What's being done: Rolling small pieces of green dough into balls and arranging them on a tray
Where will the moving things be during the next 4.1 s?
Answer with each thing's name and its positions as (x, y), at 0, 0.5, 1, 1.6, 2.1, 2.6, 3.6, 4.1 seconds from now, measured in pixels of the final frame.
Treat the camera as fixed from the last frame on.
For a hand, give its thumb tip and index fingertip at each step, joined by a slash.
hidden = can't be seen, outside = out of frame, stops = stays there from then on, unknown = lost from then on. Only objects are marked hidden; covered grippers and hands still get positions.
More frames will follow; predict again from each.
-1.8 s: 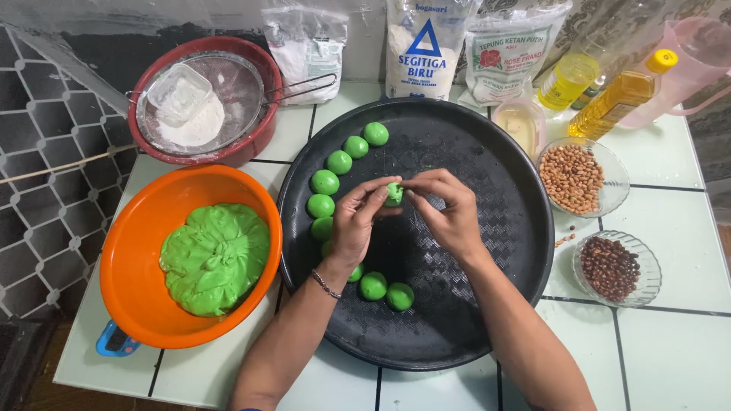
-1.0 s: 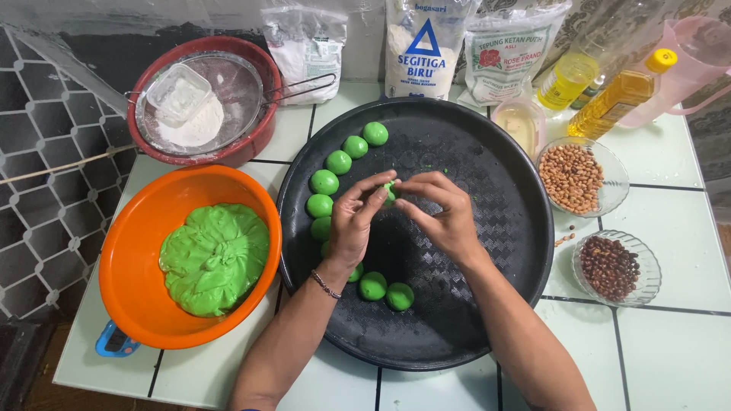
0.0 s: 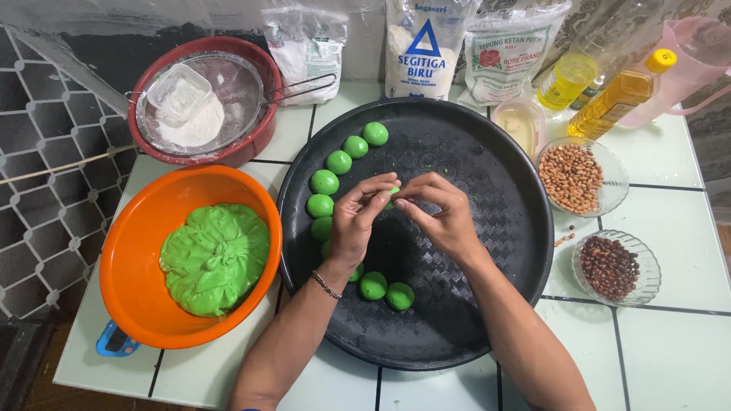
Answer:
left hand: (388, 192)/(392, 182) (392, 194)/(392, 187) (394, 195)/(395, 186) (389, 192)/(396, 187) (390, 192)/(395, 182) (373, 186)/(381, 183) (377, 186)/(387, 187) (390, 195)/(397, 195)
right hand: (399, 201)/(395, 194) (400, 197)/(399, 181) (403, 196)/(398, 187) (400, 197)/(395, 190) (400, 197)/(403, 188) (390, 206)/(391, 176) stops

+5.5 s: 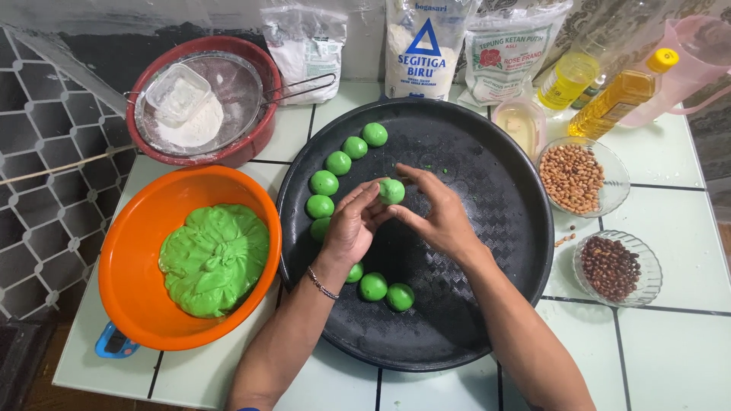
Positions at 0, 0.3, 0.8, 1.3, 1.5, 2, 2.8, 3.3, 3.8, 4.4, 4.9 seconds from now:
green dough ball: (392, 192) (404, 195) (394, 232) hidden hidden hidden hidden hidden (406, 230) hidden hidden
left hand: (376, 185)/(384, 179) (367, 181)/(383, 167) (346, 175)/(404, 172) (390, 195)/(406, 171) (330, 180)/(400, 162) (352, 190)/(418, 176) (379, 199)/(413, 187) (365, 188)/(424, 179) (351, 177)/(412, 176) (395, 190)/(426, 187) (373, 195)/(414, 182)
right hand: (389, 209)/(397, 166) (389, 208)/(394, 177) (387, 259)/(384, 215) (350, 270)/(341, 222) (368, 245)/(358, 196) (360, 276)/(329, 239) (368, 297)/(329, 257) (374, 234)/(362, 184) (378, 232)/(377, 175) (354, 286)/(328, 248) (370, 247)/(357, 199)

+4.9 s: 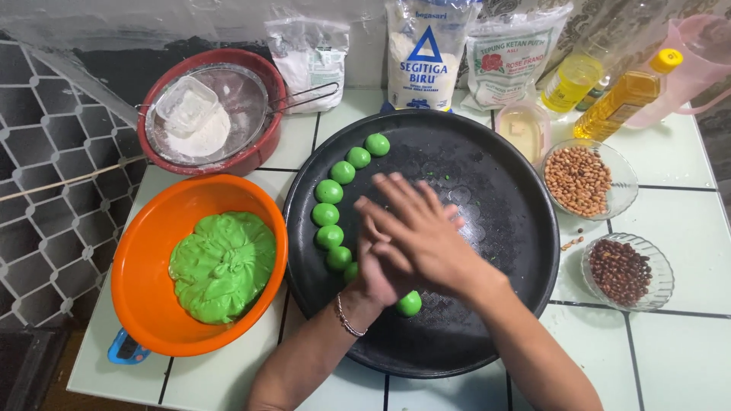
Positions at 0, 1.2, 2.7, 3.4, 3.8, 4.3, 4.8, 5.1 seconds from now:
left hand: (376, 202)/(416, 187) (342, 205)/(407, 181) (360, 204)/(415, 193) (362, 200)/(419, 190) (344, 189)/(415, 184) (329, 194)/(417, 173) (371, 208)/(440, 196) (336, 203)/(410, 170)
right hand: (372, 253)/(359, 206) (385, 253)/(368, 206) (375, 248)/(370, 192) (365, 270)/(342, 228) (367, 257)/(350, 215) (449, 243)/(438, 172) (354, 302)/(324, 270) (374, 313)/(337, 264)

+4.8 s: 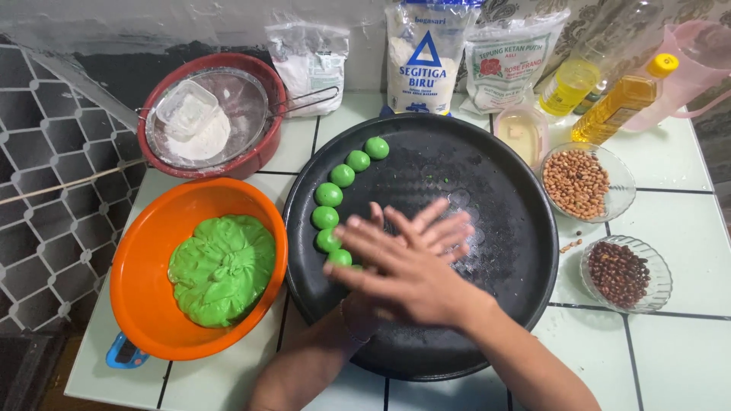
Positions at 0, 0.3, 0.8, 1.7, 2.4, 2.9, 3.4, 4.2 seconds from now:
left hand: (374, 210)/(443, 198) (339, 204)/(413, 172) (376, 211)/(432, 191) (366, 212)/(430, 191) (360, 202)/(414, 212) (349, 201)/(424, 183) (350, 210)/(429, 190) (353, 207)/(430, 191)
right hand: (357, 304)/(327, 272) (378, 315)/(341, 265) (359, 304)/(336, 259) (371, 288)/(332, 272) (399, 254)/(383, 210) (387, 290)/(369, 241) (368, 323)/(346, 271) (391, 289)/(367, 247)

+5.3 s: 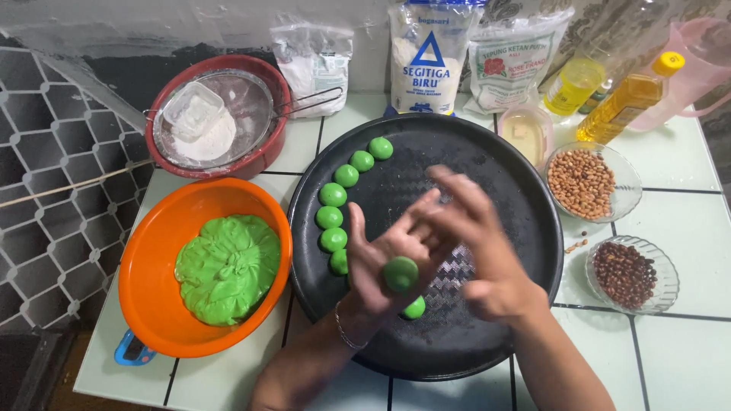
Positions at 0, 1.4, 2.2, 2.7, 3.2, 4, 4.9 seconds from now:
green dough ball: (400, 274) hidden (413, 271) (398, 272) (394, 278) (388, 286) (408, 271)
left hand: (353, 203)/(434, 193) (347, 204)/(421, 181) (348, 210)/(422, 195) (347, 207)/(425, 186) (349, 210)/(408, 183) (357, 208)/(430, 188) (381, 215)/(452, 205)
right hand: (469, 295)/(418, 217) (397, 294)/(366, 243) (395, 284)/(372, 231) (390, 309)/(348, 268) (381, 296)/(341, 274) (376, 310)/(337, 284) (377, 280)/(347, 260)

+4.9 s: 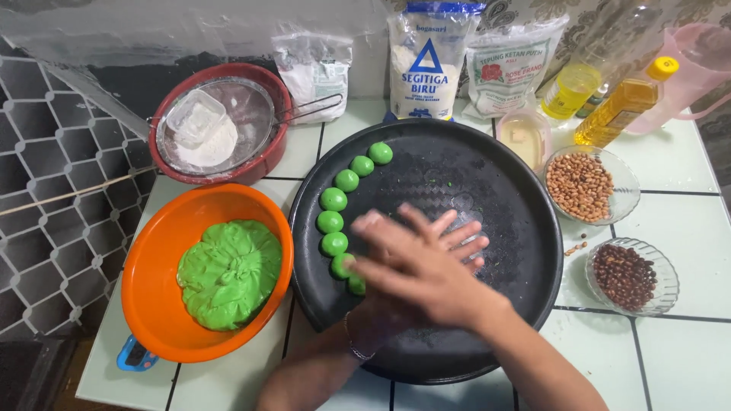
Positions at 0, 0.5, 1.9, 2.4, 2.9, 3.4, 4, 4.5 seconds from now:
left hand: (383, 221)/(453, 211) (376, 219)/(436, 204) (425, 227)/(449, 202) (377, 219)/(453, 211) (384, 227)/(439, 207) (350, 208)/(421, 187) (365, 217)/(445, 205) (409, 230)/(444, 211)
right hand: (379, 285)/(350, 265) (389, 271)/(382, 227) (366, 305)/(356, 254) (396, 272)/(378, 249) (383, 283)/(373, 235) (393, 279)/(372, 230) (383, 291)/(344, 278) (390, 274)/(356, 249)

